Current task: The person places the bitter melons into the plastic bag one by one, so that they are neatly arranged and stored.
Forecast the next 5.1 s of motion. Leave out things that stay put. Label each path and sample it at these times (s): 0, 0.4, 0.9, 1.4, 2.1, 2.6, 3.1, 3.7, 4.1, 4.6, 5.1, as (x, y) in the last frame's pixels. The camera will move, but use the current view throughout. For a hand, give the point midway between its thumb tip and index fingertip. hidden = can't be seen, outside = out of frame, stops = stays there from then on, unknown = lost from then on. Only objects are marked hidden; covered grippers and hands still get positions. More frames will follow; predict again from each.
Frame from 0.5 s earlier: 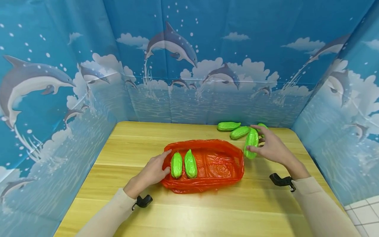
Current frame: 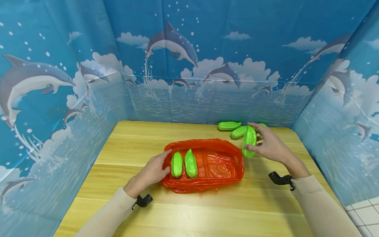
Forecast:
green bitter melon: (249, 142) (246, 141) (240, 142) (235, 145) (226, 148) (220, 151) (216, 154) (211, 157) (208, 158) stops
right hand: (251, 135) (248, 135) (242, 135) (236, 137) (226, 141) (221, 145) (216, 147) (212, 151) (208, 152) stops

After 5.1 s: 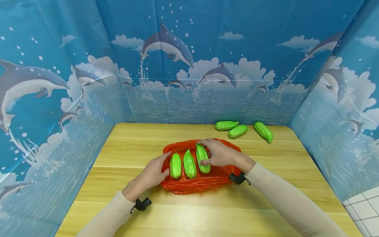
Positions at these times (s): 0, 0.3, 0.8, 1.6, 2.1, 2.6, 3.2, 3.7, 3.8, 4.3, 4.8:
right hand: (203, 153) (204, 154) (204, 155) (208, 155) (212, 152) (221, 141) (234, 129) (241, 126) stops

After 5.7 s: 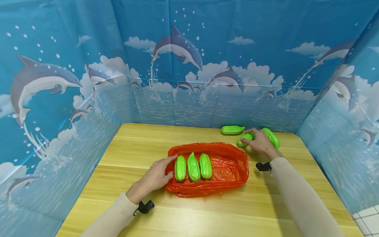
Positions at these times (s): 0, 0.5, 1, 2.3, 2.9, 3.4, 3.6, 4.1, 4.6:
green bitter melon: (245, 140) (245, 140) (246, 138) (247, 135) (245, 132) stops
right hand: (249, 135) (249, 136) (250, 134) (251, 131) (251, 129) stops

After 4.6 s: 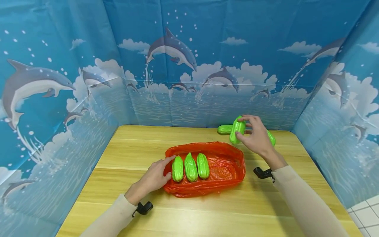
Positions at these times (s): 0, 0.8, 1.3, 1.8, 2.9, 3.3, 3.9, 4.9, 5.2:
green bitter melon: (237, 130) (232, 134) (227, 140) (224, 147) (222, 162) (221, 164) (220, 164) (220, 169) (220, 169)
right hand: (243, 126) (237, 128) (232, 133) (227, 140) (223, 155) (223, 157) (221, 158) (224, 153) (226, 147)

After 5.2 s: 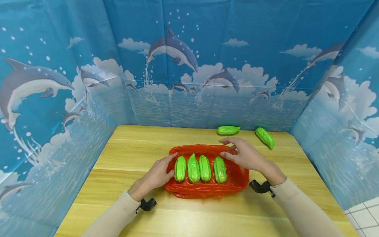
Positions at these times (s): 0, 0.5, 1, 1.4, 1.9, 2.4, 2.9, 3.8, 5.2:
green bitter melon: (228, 130) (228, 130) (228, 130) (228, 130) (227, 130) (228, 133) (232, 137) (234, 139) (238, 136)
right hand: (226, 148) (232, 137) (235, 131) (236, 130) (234, 132) (234, 134) (236, 136) (235, 137) (239, 132)

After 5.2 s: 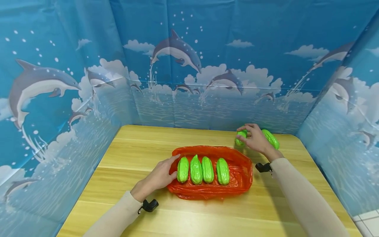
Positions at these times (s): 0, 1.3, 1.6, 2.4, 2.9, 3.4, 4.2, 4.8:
green bitter melon: (241, 138) (244, 134) (245, 134) (241, 132) (240, 133) (237, 135) (233, 141) (228, 147)
right hand: (243, 134) (247, 131) (248, 130) (244, 128) (242, 129) (239, 131) (233, 137) (229, 143)

